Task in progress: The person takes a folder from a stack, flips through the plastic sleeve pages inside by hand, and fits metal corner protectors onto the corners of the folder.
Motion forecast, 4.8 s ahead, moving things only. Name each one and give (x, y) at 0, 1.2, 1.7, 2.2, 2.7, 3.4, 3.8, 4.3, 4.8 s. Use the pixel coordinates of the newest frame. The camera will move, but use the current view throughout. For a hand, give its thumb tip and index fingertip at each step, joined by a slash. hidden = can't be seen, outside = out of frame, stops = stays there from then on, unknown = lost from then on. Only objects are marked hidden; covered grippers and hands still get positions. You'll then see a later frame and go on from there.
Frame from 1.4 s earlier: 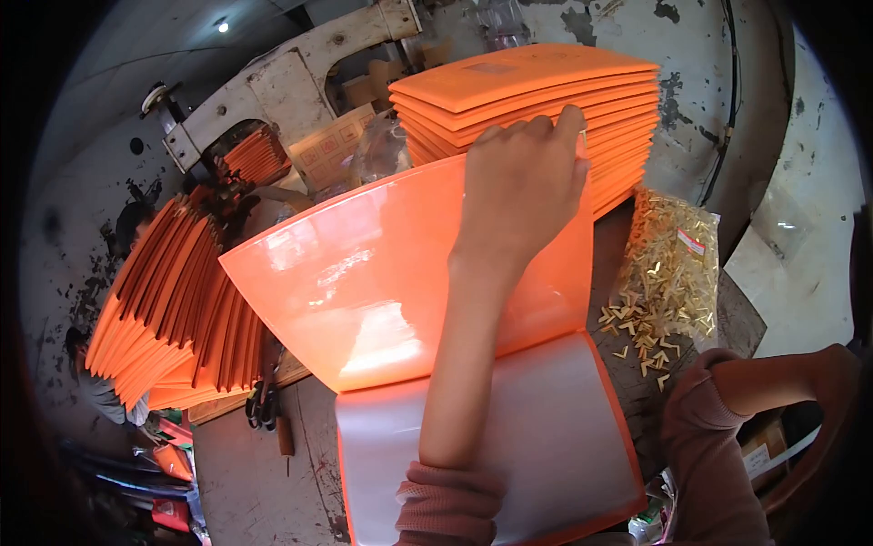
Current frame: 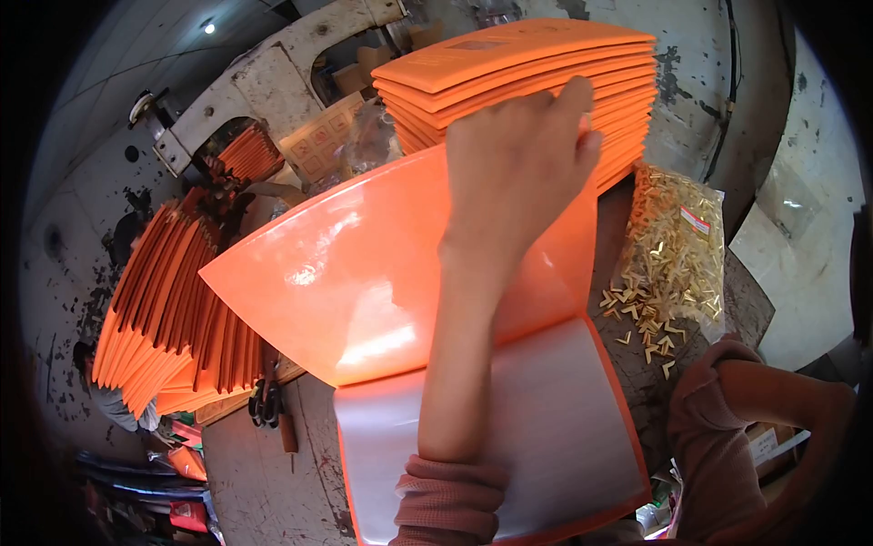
gold metal corner protector: hidden hidden hidden (664, 174) (194, 243) (230, 230) stops
left hand: (585, 136)/(562, 118) (612, 303)/(614, 295) (621, 284)/(619, 280) (641, 193)/(661, 159) (192, 257)/(192, 246) (224, 238)/(225, 226) (218, 244)/(220, 226) (224, 241)/(226, 226) (226, 238)/(232, 227)

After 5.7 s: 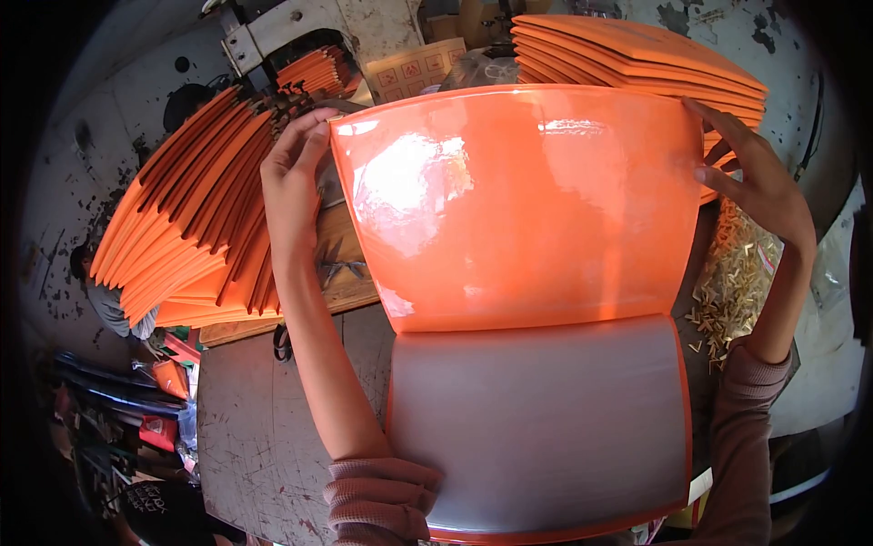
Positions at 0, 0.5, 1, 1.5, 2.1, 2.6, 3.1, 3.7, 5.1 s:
orange folder with plastic sleeves: (531, 307) (532, 307) (531, 307) (529, 307) (531, 310) (531, 324) (519, 316) (513, 314) (513, 314)
gold metal corner protector: (331, 121) (332, 123) (330, 124) (331, 126) (325, 130) (279, 166) (283, 162) (283, 170) (287, 168)
left hand: (322, 124)/(334, 114) (320, 129)/(334, 116) (317, 130)/(326, 119) (319, 131)/(333, 121) (327, 137)/(328, 125) (295, 177)/(274, 163) (283, 179)/(276, 155) (287, 183)/(284, 169) (288, 176)/(284, 165)
right hand: (700, 173)/(688, 102) (698, 172)/(687, 104) (698, 175)/(684, 103) (700, 176)/(685, 103) (702, 169)/(692, 106) (634, 127)/(633, 72) (315, 164)/(302, 132) (303, 174)/(311, 164) (298, 177)/(303, 169)

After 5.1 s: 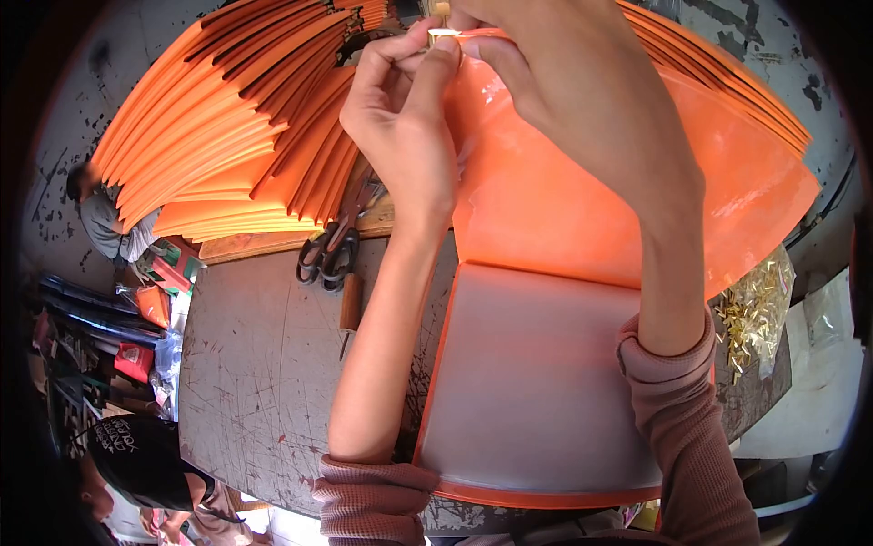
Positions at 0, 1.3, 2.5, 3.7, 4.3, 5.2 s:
orange folder with plastic sleeves: (577, 268) (571, 262) (583, 261) (583, 259) (587, 259) (595, 260)
left hand: (437, 42)/(434, 31) (455, 44)/(453, 33) (451, 34)/(437, 13) (430, 28)/(442, 13) (425, 33)/(444, 22) (421, 33)/(443, 24)
right hand: (490, 36)/(490, 33) (493, 47)/(490, 26) (505, 36)/(507, 22) (495, 23)/(502, 24) (488, 23)/(511, 32) (495, 38)/(507, 39)

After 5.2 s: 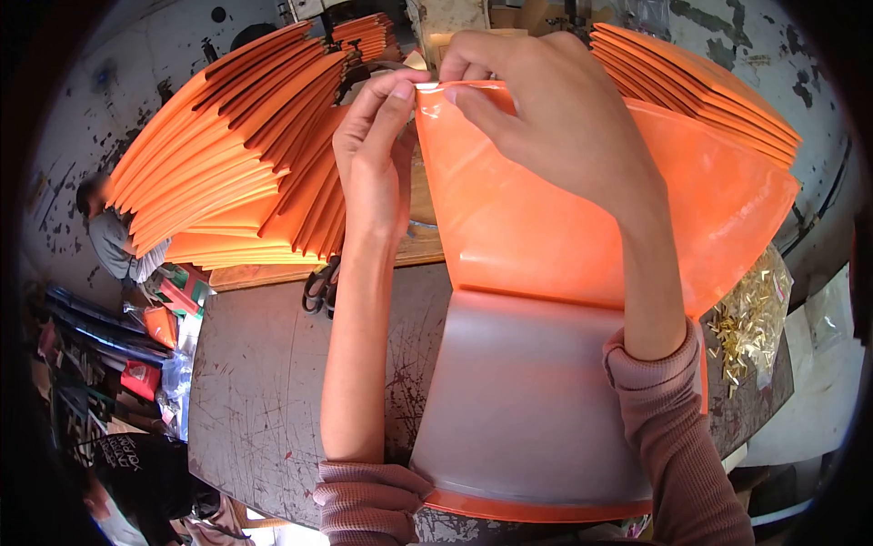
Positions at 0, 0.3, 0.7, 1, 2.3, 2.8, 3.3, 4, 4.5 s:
orange folder with plastic sleeves: (566, 291) (566, 292) (565, 292) (566, 291) (566, 290) (563, 290) (566, 290) (611, 351) (550, 470)
gold metal corner protector: (424, 86) (425, 86) (425, 83) (421, 84) (419, 92) (419, 93) (420, 93) (399, 145) outside
left hand: (401, 88)/(422, 77) (399, 86)/(416, 77) (401, 81)/(416, 73) (396, 82)/(414, 76) (422, 100)/(421, 83) (421, 100)/(390, 64) (425, 98)/(408, 72) (400, 165)/(375, 167) outside/(423, 545)
right hand: (466, 91)/(478, 90) (468, 90)/(480, 89) (472, 90)/(480, 92) (460, 89)/(471, 86) (463, 75)/(466, 78) (451, 94)/(416, 84) (450, 94)/(428, 82) (547, 188)/(528, 141) outside

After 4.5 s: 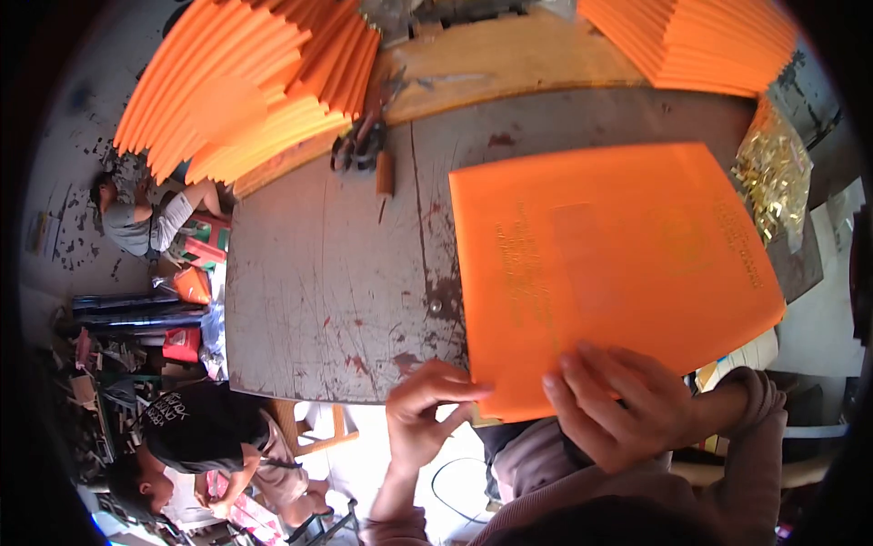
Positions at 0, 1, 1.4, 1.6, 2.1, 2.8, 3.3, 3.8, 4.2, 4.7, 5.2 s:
orange folder with plastic sleeves: (607, 270) (583, 282) (582, 280) (578, 279) (578, 280) (585, 280) (589, 279) stops
gold metal corner protector: (484, 416) (503, 425) (498, 427) (495, 429) (491, 434) (498, 428) (498, 426) (492, 430) (496, 435) (501, 435) (500, 424)
left hand: (480, 405)/(480, 389) (501, 436)/(489, 427) (498, 440)/(487, 427) (488, 452)/(487, 415) (479, 456)/(480, 430) (497, 431)/(501, 427) (501, 428)/(500, 429) (505, 435)/(470, 424) (513, 432)/(485, 433) (516, 431)/(491, 430) (514, 427)/(491, 420)
right hand: (575, 395)/(563, 379) (536, 418)/(522, 415) (530, 418)/(515, 418) (536, 431)/(522, 426) (531, 378)/(509, 343) (525, 397)/(518, 352) (528, 389)/(515, 356) (529, 390)/(517, 353) (533, 391)/(521, 362) (531, 390)/(522, 371) (528, 397)/(527, 373)

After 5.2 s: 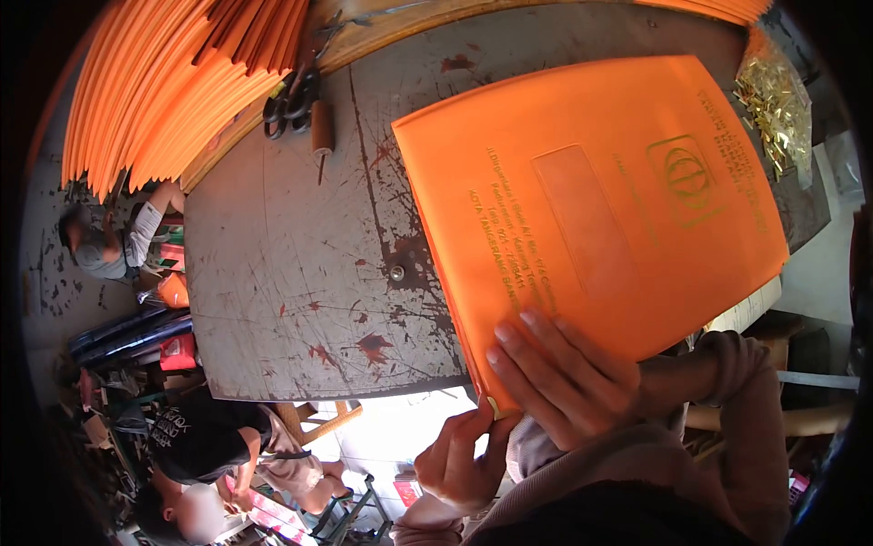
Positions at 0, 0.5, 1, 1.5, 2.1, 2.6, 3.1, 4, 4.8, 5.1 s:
left hand: (511, 409)/(482, 406) (515, 414)/(469, 401) (504, 408)/(477, 409) (530, 405)/(469, 390) (512, 406)/(471, 410) (514, 408)/(478, 414) (525, 411)/(463, 406) (502, 412)/(480, 416) (509, 408)/(495, 422) (514, 408)/(490, 415)
right hand: (523, 378)/(519, 348) (528, 380)/(509, 340) (533, 364)/(527, 314) (532, 366)/(523, 314) (532, 366)/(522, 313) (534, 366)/(522, 317) (529, 362)/(516, 328) (519, 398)/(514, 400) (532, 409)/(525, 399) (531, 409)/(519, 402)

